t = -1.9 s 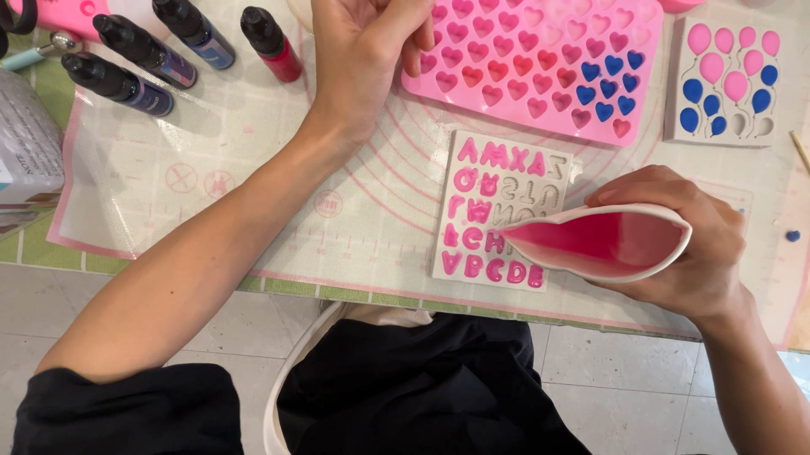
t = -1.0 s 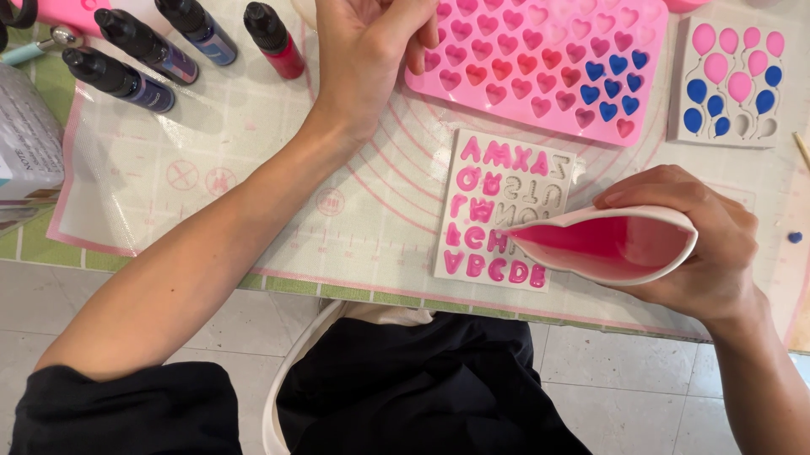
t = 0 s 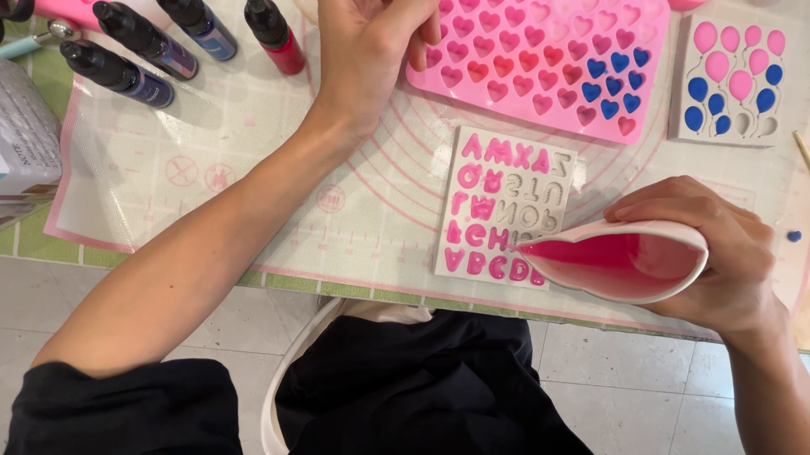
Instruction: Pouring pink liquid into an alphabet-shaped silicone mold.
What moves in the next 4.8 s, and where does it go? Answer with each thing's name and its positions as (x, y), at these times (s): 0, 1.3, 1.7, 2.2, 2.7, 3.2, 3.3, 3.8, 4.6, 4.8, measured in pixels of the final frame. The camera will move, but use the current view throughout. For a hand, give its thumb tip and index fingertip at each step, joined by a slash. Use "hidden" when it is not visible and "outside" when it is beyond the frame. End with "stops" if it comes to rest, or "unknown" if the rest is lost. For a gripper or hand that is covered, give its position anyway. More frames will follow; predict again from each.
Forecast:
white paper cup with pinched spout: (620, 262) (622, 267) (622, 266) (628, 259) (633, 250) (624, 249) (624, 248) (615, 245) (620, 248) (654, 251)
right hand: (595, 268)/(630, 206) (596, 277)/(630, 211) (599, 284)/(630, 211) (599, 270)/(638, 201) (597, 266)/(642, 195) (592, 261)/(634, 193) (591, 259)/(634, 191) (587, 253)/(628, 189) (587, 255)/(631, 194) (605, 259)/(659, 189)

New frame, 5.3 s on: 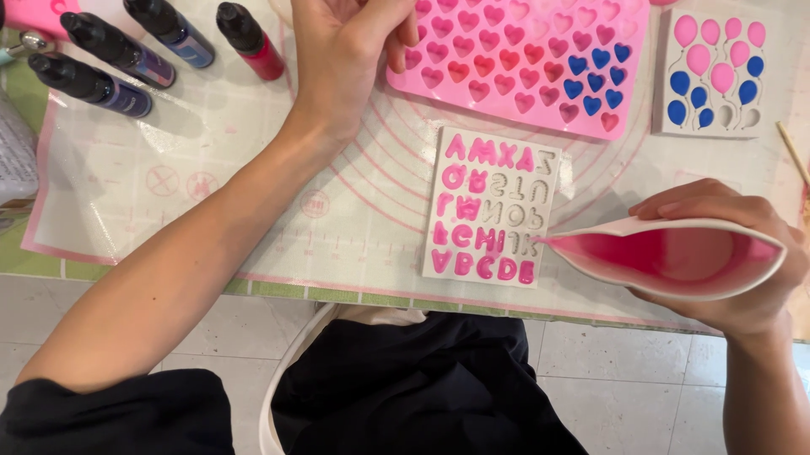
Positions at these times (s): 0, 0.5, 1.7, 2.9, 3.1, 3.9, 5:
white paper cup with pinched spout: (668, 258) (686, 230) (559, 243) (642, 239) (619, 245) (604, 253) (594, 254)
left hand: outside/(405, 36) outside/(400, 32) (493, 199)/(476, 201) (480, 47)/(475, 45) (475, 46)/(468, 45) outside/(354, 35) outside/(371, 33)
right hand: (615, 269)/(674, 201) (618, 259)/(676, 191) (525, 236)/(588, 214) (598, 265)/(625, 199) (586, 272)/(605, 203) (586, 276)/(588, 212) (583, 275)/(579, 213)

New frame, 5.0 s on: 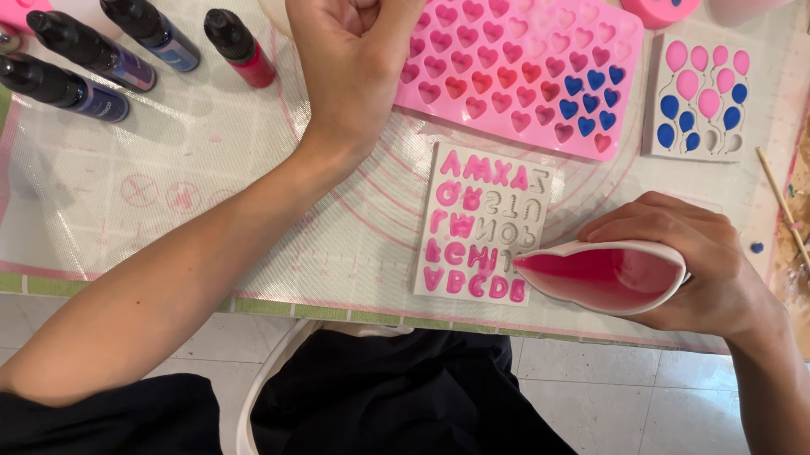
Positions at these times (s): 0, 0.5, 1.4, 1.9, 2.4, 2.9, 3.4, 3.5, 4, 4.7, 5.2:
white paper cup with pinched spout: (605, 277) (603, 277) (618, 271) (642, 279) (628, 282) (624, 282) (619, 285) (619, 286) (621, 277) (628, 280) (634, 274)
right hand: (591, 297)/(593, 235) (591, 299)/(596, 235) (596, 294)/(604, 228) (606, 303)/(630, 236) (609, 304)/(621, 241) (604, 301)/(615, 239) (605, 306)/(611, 241) (605, 307)/(611, 241) (605, 297)/(612, 234) (610, 299)/(620, 238) (612, 296)/(628, 233)

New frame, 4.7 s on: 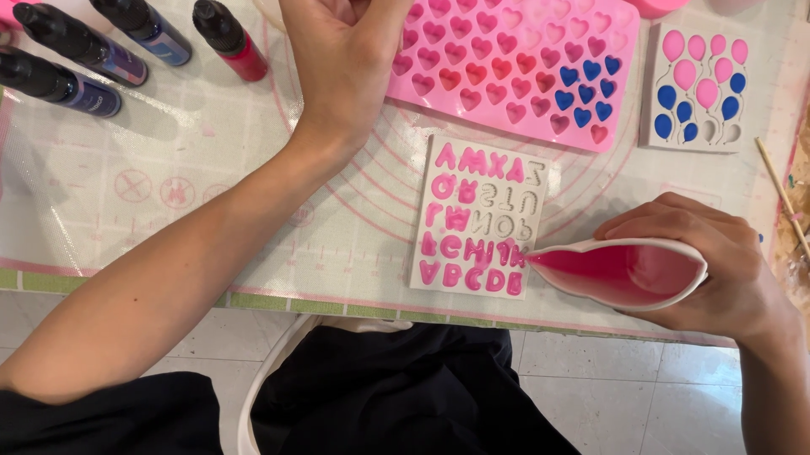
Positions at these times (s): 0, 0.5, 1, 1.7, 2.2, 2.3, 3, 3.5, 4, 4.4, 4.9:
white paper cup with pinched spout: (621, 273) (627, 267) (623, 281) (691, 259) (644, 250) (641, 250) (632, 247) (628, 245) (629, 243) (630, 241) (627, 251)
right hand: (604, 293)/(612, 232) (606, 290)/(620, 227) (607, 302)/(613, 236) (634, 287)/(651, 223) (606, 279)/(627, 211) (605, 278)/(623, 214) (600, 274)/(618, 218) (601, 273)/(620, 210) (607, 269)/(621, 209) (612, 267)/(624, 207) (604, 280)/(621, 212)

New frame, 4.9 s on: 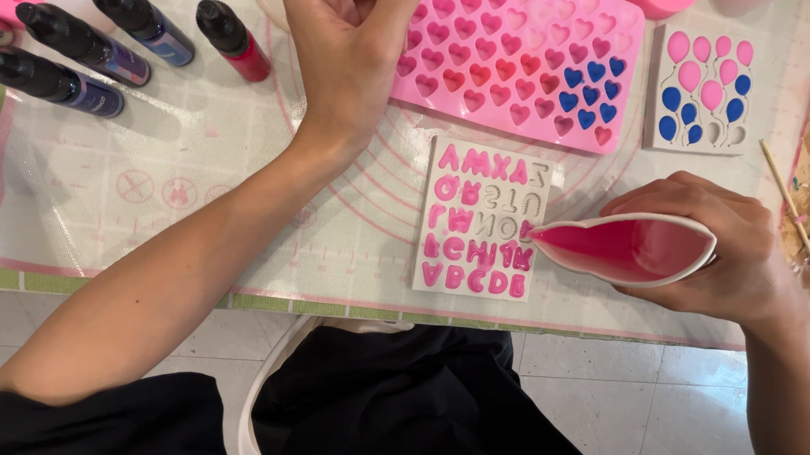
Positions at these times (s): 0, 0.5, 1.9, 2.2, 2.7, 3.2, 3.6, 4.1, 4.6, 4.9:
white paper cup with pinched spout: (626, 250) (632, 258) (622, 235) (624, 232) (642, 228) (595, 234) (593, 236) (594, 236) (587, 234) (588, 225)
right hand: (604, 279)/(621, 211) (611, 283)/(627, 216) (601, 263)/(617, 192) (601, 262)/(617, 189) (595, 265)/(629, 179) (578, 261)/(587, 194) (582, 264)/(587, 190) (584, 261)/(587, 191) (575, 258)/(578, 189) (577, 256)/(582, 183)

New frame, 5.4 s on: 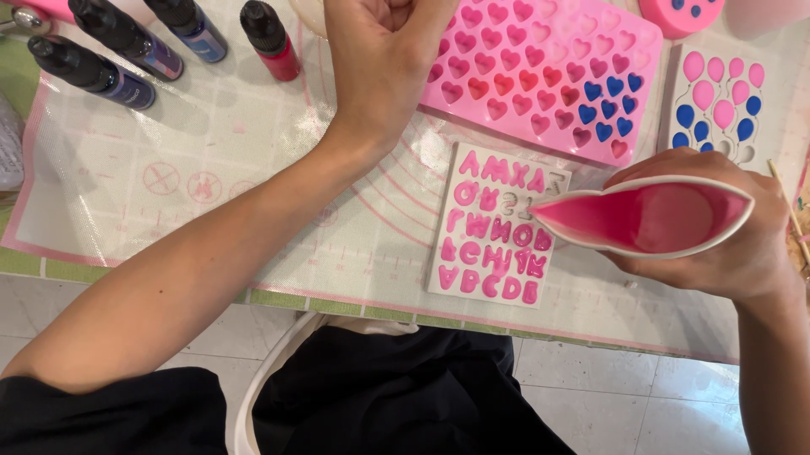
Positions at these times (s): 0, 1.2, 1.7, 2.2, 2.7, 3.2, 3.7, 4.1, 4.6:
white paper cup with pinched spout: (645, 217) (612, 213) (616, 202) (675, 195) (649, 219) (636, 223) (631, 225) (635, 226) (641, 224)
right hand: (609, 259)/(634, 177) (600, 258)/(608, 180) (600, 245)/(613, 169) (620, 233)/(654, 153) (614, 256)/(643, 185) (612, 261)/(633, 187) (616, 267)/(626, 188) (616, 264)/(627, 191) (621, 261)/(642, 183)

